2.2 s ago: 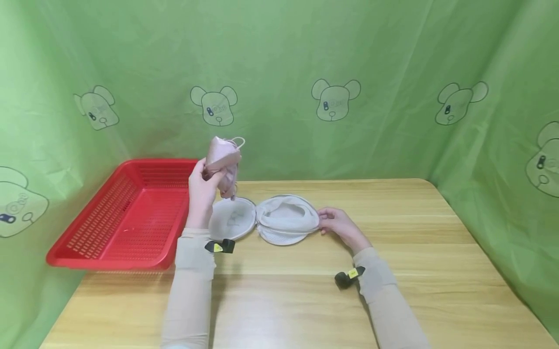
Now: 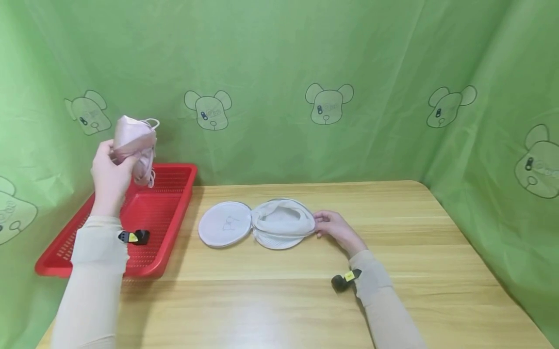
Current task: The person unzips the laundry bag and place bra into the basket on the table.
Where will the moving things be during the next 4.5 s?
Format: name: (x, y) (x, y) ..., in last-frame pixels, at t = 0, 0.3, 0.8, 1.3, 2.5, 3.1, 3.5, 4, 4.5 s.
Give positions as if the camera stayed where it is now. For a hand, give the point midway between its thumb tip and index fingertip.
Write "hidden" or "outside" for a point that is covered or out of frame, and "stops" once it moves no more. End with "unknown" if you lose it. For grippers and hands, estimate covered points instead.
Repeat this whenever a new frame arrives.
pink satin bra: (136, 146) (134, 151) (133, 161) (138, 170) (153, 195) (155, 204) (157, 205) (160, 209) (164, 210)
left hand: (148, 147) (144, 152) (143, 163) (148, 171) (163, 192) (165, 201) (168, 204) (170, 206) (171, 207)

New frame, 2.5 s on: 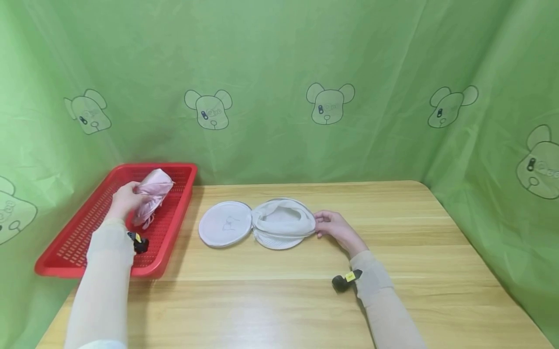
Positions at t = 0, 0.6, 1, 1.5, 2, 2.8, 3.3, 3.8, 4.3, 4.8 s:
pink satin bra: (153, 195) (155, 204) (157, 205) (160, 209) stops
left hand: (163, 192) (165, 200) (168, 203) (170, 206) (171, 206) (168, 189) (171, 182) (172, 172) (187, 173) (209, 174)

